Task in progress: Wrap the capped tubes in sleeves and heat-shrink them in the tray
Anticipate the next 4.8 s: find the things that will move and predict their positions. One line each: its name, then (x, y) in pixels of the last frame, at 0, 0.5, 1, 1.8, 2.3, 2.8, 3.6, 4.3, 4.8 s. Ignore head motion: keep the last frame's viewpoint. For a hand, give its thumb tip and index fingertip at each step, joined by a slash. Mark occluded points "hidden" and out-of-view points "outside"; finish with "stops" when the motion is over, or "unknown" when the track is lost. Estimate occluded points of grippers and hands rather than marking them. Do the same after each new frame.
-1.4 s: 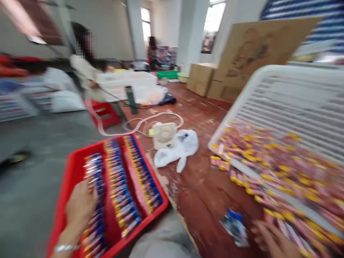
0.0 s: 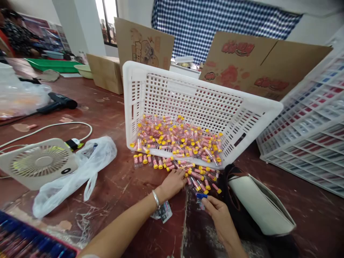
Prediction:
pink tube with yellow cap: hidden (163, 211) (155, 212) (153, 213) (150, 209) (147, 208) (143, 205) outside outside
blue printed shrink sleeve: (201, 200) (176, 192) (166, 194) (165, 193) (158, 198) (152, 200) (146, 201) outside outside
left hand: (184, 183)/(187, 182) (168, 218)/(167, 211) (159, 218)/(159, 210) (158, 219)/(155, 211) (154, 216)/(150, 204) (143, 215)/(148, 201) (140, 210)/(140, 210) unknown
right hand: (202, 198)/(202, 203) (180, 187)/(180, 189) (169, 190)/(169, 191) (160, 197)/(158, 195) (148, 212)/(149, 205) (152, 201)/(149, 199) (142, 207)/(140, 202) unknown

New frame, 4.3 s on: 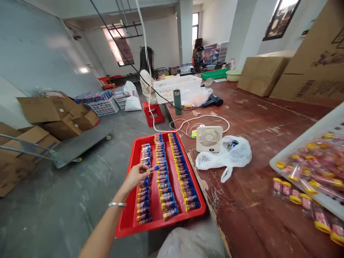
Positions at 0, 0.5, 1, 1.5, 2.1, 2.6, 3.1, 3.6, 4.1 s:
pink tube with yellow cap: (152, 169) (142, 186) hidden hidden hidden hidden hidden hidden hidden
blue printed shrink sleeve: (154, 168) (144, 186) hidden hidden hidden hidden hidden hidden hidden
pink tube with yellow cap: hidden hidden hidden hidden hidden (325, 221) outside outside outside
left hand: (153, 172)/(149, 171) (144, 184)/(141, 181) (185, 175)/(184, 172) outside (316, 227)/(326, 231) (318, 231)/(338, 239) outside outside outside

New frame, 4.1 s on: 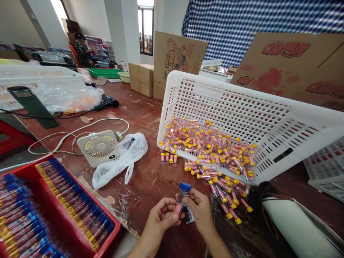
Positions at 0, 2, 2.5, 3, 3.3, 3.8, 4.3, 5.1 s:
pink tube with yellow cap: (178, 207) outside outside hidden hidden hidden hidden hidden
blue printed shrink sleeve: (183, 193) outside outside hidden hidden hidden hidden hidden
pink tube with yellow cap: hidden hidden hidden hidden hidden (163, 158) (165, 156) (171, 202)
blue printed shrink sleeve: hidden hidden hidden hidden (186, 205) (199, 201) (196, 197) (190, 191)
left hand: (181, 215)/(178, 205) outside outside (132, 223)/(136, 217) (184, 228)/(192, 217) (177, 191)/(181, 187) (162, 163)/(163, 160) (173, 206)/(170, 198)

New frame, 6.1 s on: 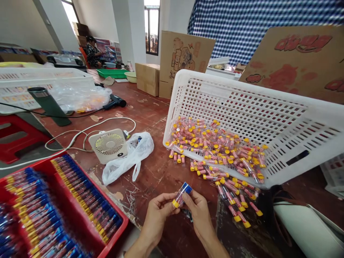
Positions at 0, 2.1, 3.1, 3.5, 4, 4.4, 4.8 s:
pink tube with yellow cap: (180, 198) outside hidden hidden hidden hidden hidden
blue printed shrink sleeve: (183, 193) outside hidden hidden hidden hidden hidden
pink tube with yellow cap: hidden hidden hidden hidden (188, 186) (189, 212) (187, 206)
blue printed shrink sleeve: hidden hidden (201, 199) (214, 201) (214, 193) (199, 192) (194, 193)
left hand: (179, 202)/(178, 196) outside (191, 212)/(196, 210) (194, 163)/(196, 162) (194, 185)/(190, 186) (196, 211)/(194, 209) (192, 212)/(185, 203)

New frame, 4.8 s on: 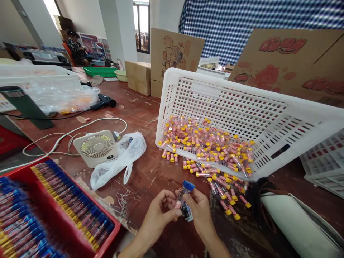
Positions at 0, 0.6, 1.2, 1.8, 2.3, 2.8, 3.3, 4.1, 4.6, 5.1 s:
pink tube with yellow cap: (178, 205) (173, 199) (171, 197) outside outside hidden hidden hidden hidden hidden
blue printed shrink sleeve: (185, 191) (177, 193) (174, 193) outside outside hidden hidden hidden hidden hidden
pink tube with yellow cap: hidden hidden hidden hidden hidden hidden hidden hidden (192, 197) (188, 207)
blue printed shrink sleeve: hidden hidden hidden hidden hidden hidden (185, 202) (213, 204) (211, 194) (202, 192)
left hand: (184, 210)/(177, 202) (172, 203)/(171, 199) (170, 201)/(166, 200) outside outside outside (186, 228)/(192, 217) (200, 174)/(203, 175) (197, 204)/(194, 200) (191, 216)/(188, 211)
right hand: (183, 193)/(181, 189) (175, 196)/(172, 191) (170, 196)/(168, 192) unknown

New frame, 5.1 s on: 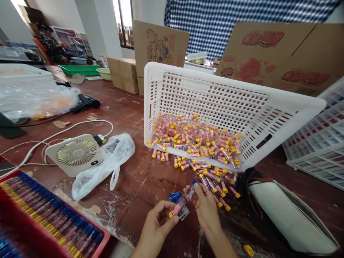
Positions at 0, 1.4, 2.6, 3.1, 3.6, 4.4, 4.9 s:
pink tube with yellow cap: (177, 208) (167, 193) (118, 226) outside hidden hidden hidden
blue printed shrink sleeve: (191, 190) (171, 187) (122, 221) outside hidden hidden hidden
blue printed shrink sleeve: hidden hidden hidden hidden hidden (181, 198) (199, 202)
left hand: (180, 217)/(178, 212) (164, 201)/(165, 193) (102, 247)/(113, 224) outside outside (178, 223)/(184, 215) (186, 168)/(187, 165)
right hand: (195, 184)/(193, 186) (170, 192)/(165, 188) (143, 212)/(143, 198) unknown

